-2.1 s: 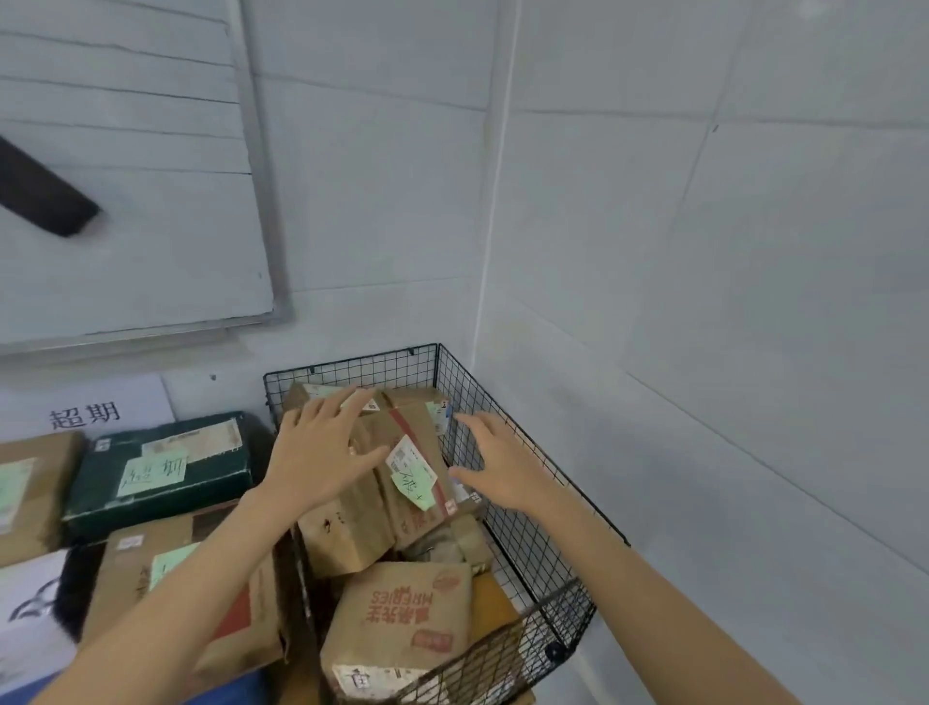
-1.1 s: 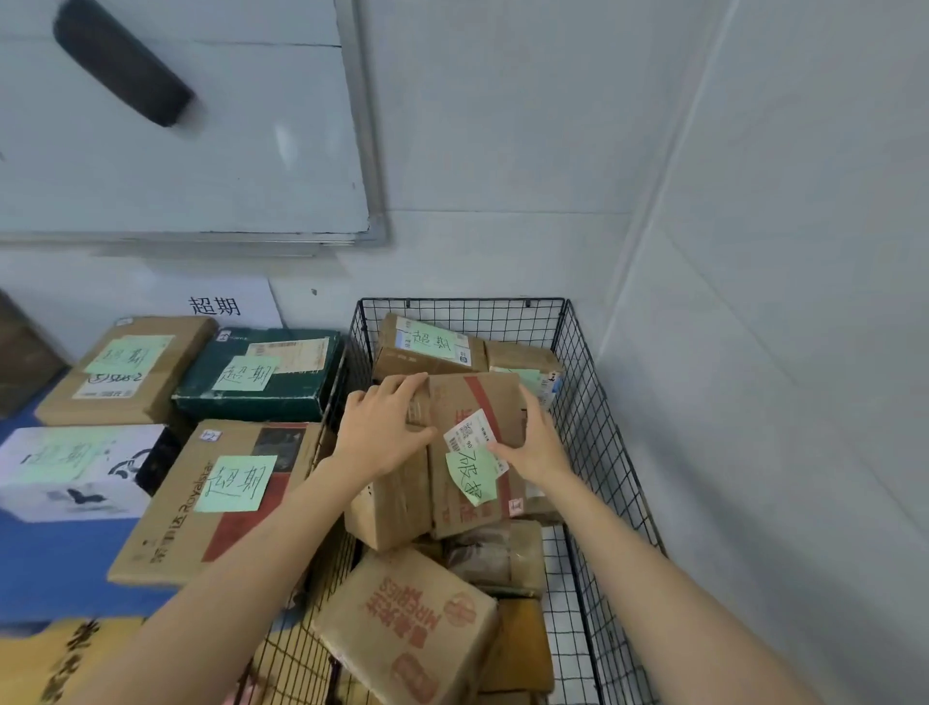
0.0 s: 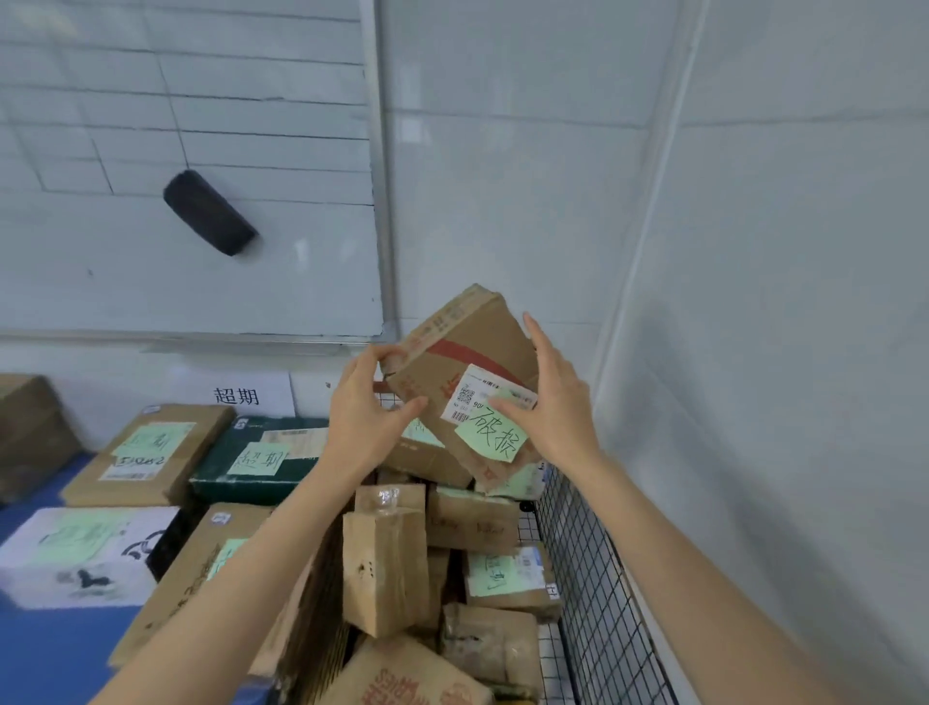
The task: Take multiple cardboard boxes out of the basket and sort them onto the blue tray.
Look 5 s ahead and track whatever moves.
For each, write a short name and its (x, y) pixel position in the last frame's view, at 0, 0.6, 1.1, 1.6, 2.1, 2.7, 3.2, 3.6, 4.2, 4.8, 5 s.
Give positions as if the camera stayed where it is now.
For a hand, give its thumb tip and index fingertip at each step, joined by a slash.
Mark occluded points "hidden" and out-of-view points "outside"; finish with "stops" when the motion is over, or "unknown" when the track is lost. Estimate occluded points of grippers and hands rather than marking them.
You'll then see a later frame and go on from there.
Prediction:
flat cardboard box with red stripe: (464, 382) (418, 334) (409, 289) (382, 315) (202, 350) outside hidden outside outside outside outside
left hand: (425, 399)/(403, 355) (368, 373)/(328, 332) (338, 353)/(288, 324) (307, 381)/(263, 358) (94, 461)/outside unknown
right hand: (481, 397)/(528, 312) (428, 346)/(447, 249) (458, 323)/(522, 245) (436, 359)/(502, 275) (318, 374)/(350, 287) outside outside outside outside outside outside

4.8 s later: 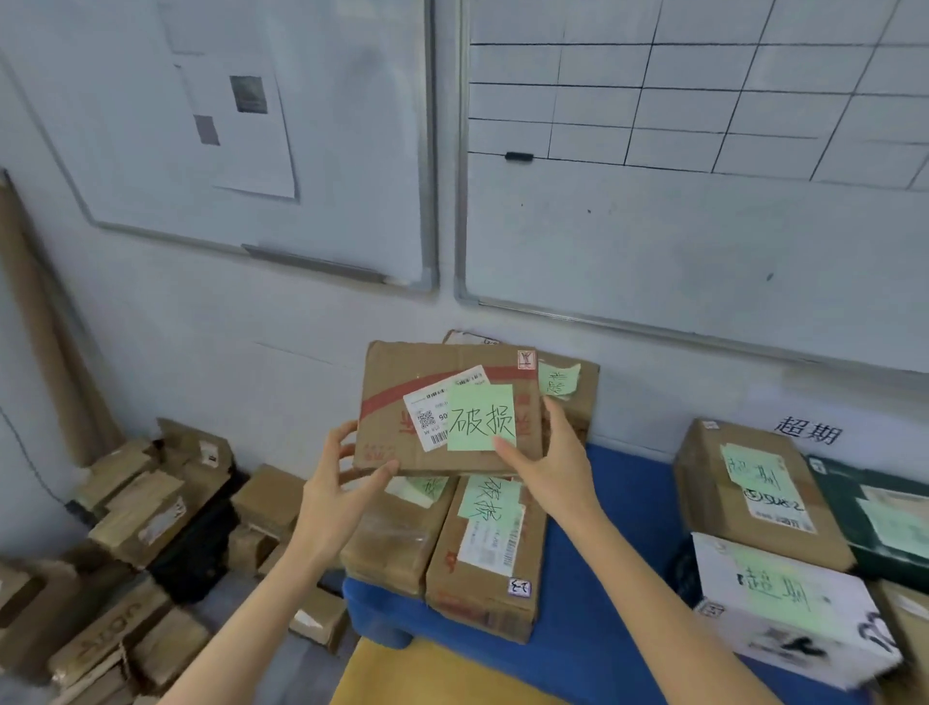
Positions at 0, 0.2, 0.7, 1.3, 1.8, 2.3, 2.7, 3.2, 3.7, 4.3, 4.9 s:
flat cardboard box with red stripe: (449, 408) (448, 413) (492, 447) (528, 472) (540, 468) (536, 469) (546, 458) stops
left hand: (397, 459)/(363, 421) (383, 460)/(358, 419) (387, 468)/(377, 421) (396, 484)/(399, 434) (397, 479)/(401, 429) (427, 462)/(430, 413) (557, 463)/(563, 410) outside outside outside outside
right hand: (491, 436)/(532, 389) (497, 433)/(527, 398) (543, 476)/(576, 449) (577, 490)/(601, 481) (592, 473)/(608, 464) (597, 460)/(618, 453) (694, 491)/(726, 454) outside unknown

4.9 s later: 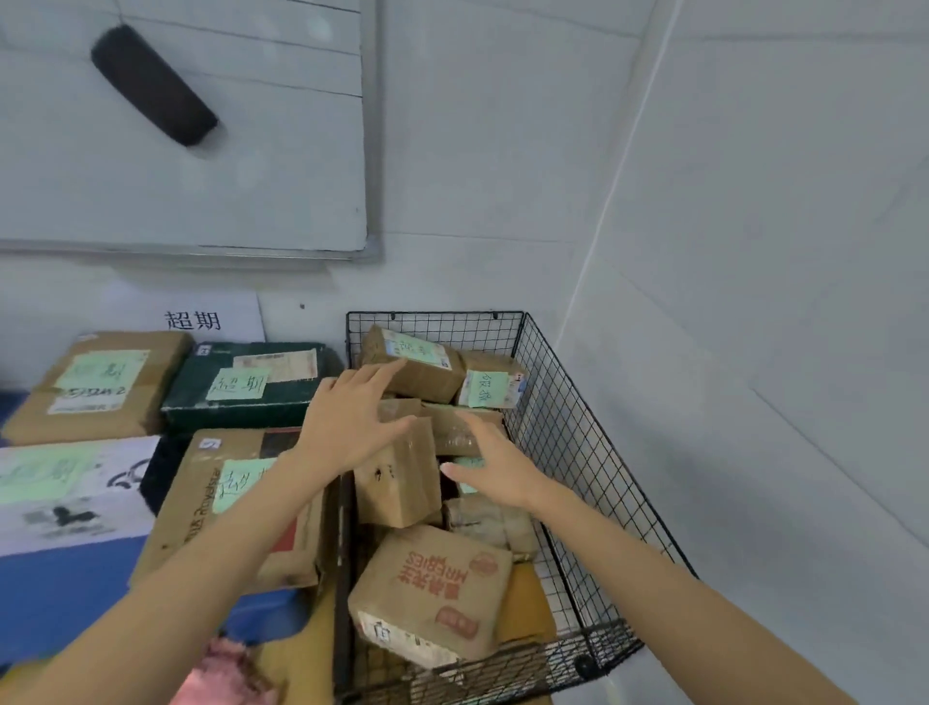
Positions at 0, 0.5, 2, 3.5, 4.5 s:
small cardboard box with green note and 7919 label: (398, 475) (402, 474) (439, 326) (421, 319) (138, 397)
left hand: (419, 409)/(403, 353) (415, 441)/(399, 398) (447, 370)/(392, 281) (410, 308)/(377, 267) (146, 440)/(21, 391)
right hand: (439, 464)/(455, 406) (410, 459)/(421, 403) (458, 355)/(441, 309) (464, 373)/(474, 283) (207, 471)/(180, 302)

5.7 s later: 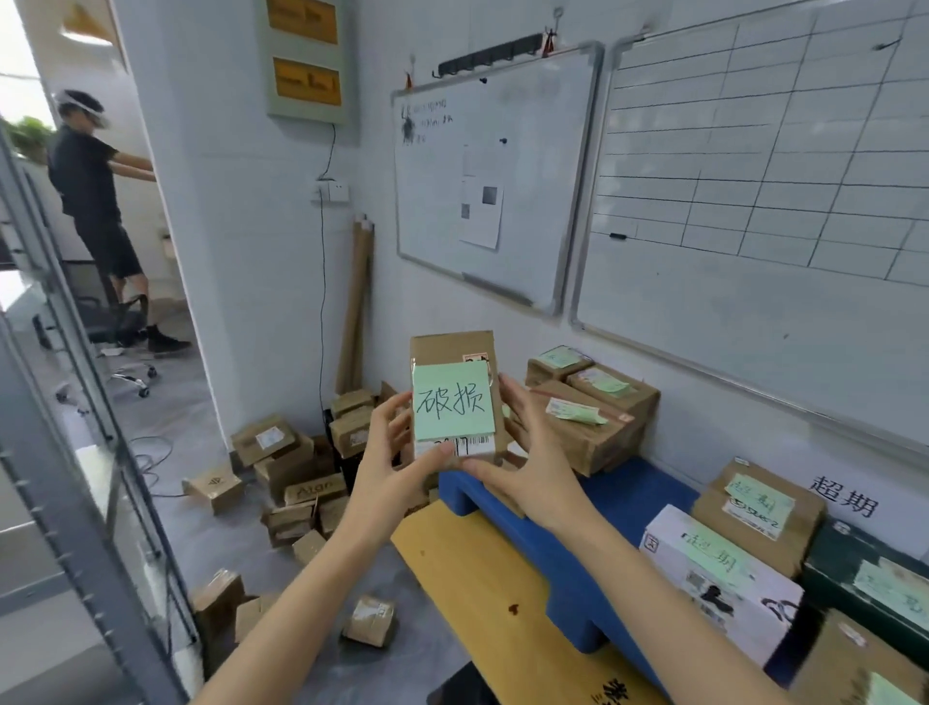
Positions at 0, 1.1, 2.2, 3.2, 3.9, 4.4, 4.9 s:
small cardboard box with green note and 7919 label: (456, 397) (482, 342) (503, 380) (503, 371) hidden hidden hidden
left hand: (458, 445)/(416, 391) (472, 353)/(469, 340) (496, 392)/(499, 376) (573, 410)/(595, 396) outside outside outside
right hand: (461, 466)/(498, 375) (487, 362)/(513, 335) (540, 389)/(566, 368) (600, 435)/(645, 424) outside unknown

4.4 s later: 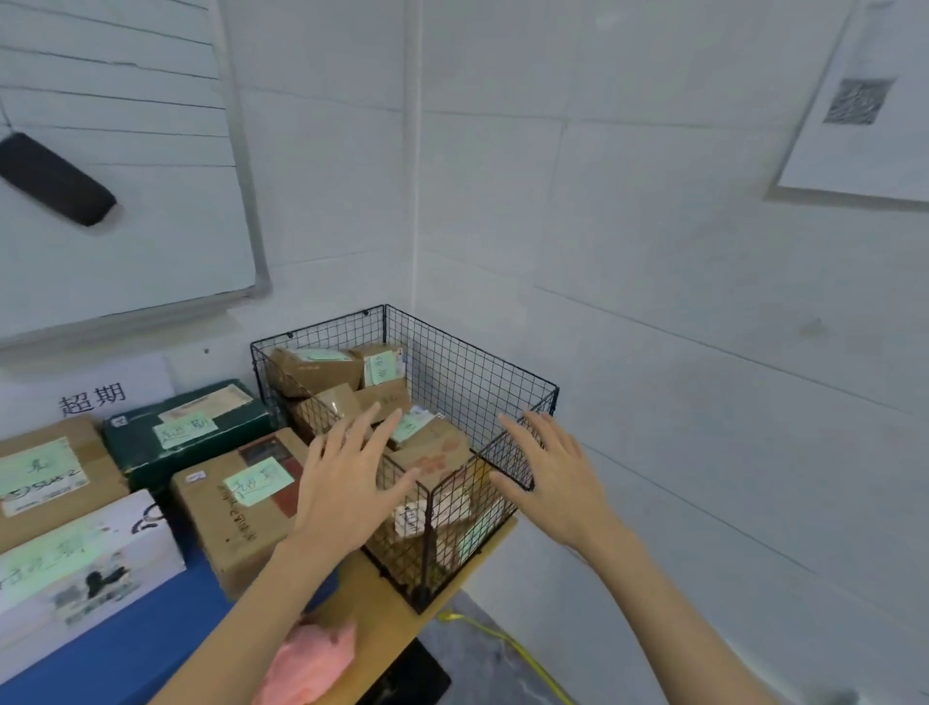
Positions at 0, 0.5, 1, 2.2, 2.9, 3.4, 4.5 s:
oblong cardboard box with green 超期 note: (312, 371) (312, 371) (312, 371) (319, 368) (315, 365) (330, 328) (207, 199)
left hand: (416, 465)/(394, 415) (422, 373)/(392, 345) (386, 352)/(352, 331) (325, 371)/(304, 349) (318, 372)/(289, 359) (330, 341)/(292, 326) (220, 245)/(114, 188)
right hand: (494, 467)/(502, 409) (470, 380)/(470, 341) (410, 357)/(400, 325) (352, 373)/(346, 349) (343, 368)/(346, 350) (356, 320)/(352, 319) (266, 209)/(263, 162)

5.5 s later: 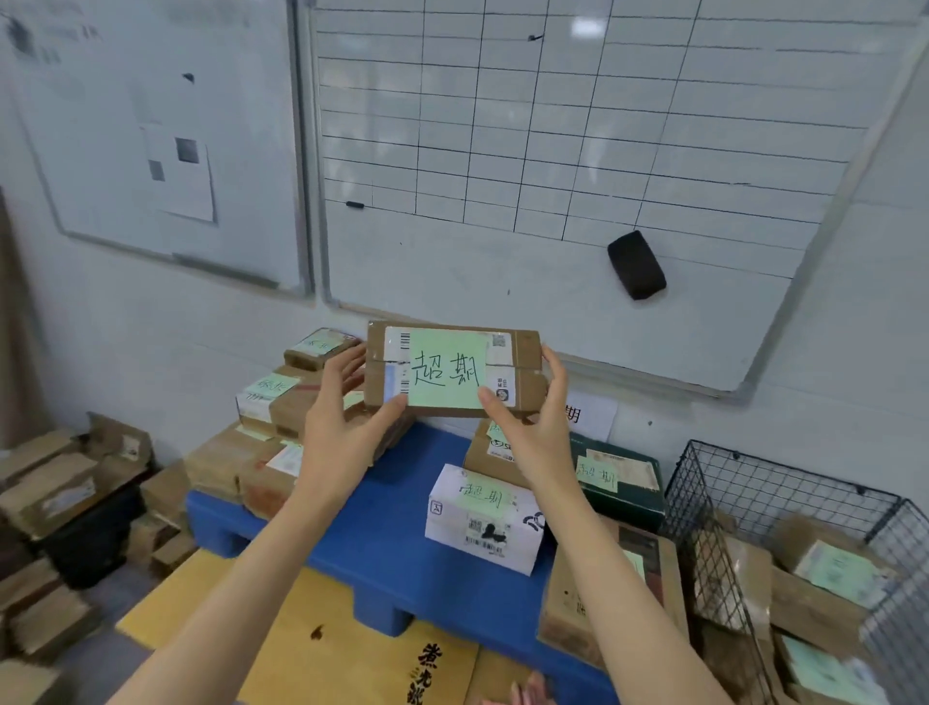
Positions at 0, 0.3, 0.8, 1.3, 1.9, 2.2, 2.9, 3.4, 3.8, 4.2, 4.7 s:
oblong cardboard box with green 超期 note: (454, 369) (459, 374) (460, 443) (453, 506) (470, 562) stops
left hand: (406, 396)/(372, 346) (414, 385)/(393, 343) (423, 456)/(407, 415) (410, 509)/(401, 477) (434, 556)/(426, 514) (432, 563)/(427, 516) (477, 548)/(484, 510) (698, 609)/(697, 548) outside outside outside/(917, 664)
right hand: (482, 393)/(537, 345) (482, 392)/(530, 354) (477, 451)/(518, 416) (526, 492)/(538, 480) (522, 527)/(544, 506) (524, 550)/(553, 525) (542, 555)/(577, 529) (769, 613)/(815, 572) outside outside outside

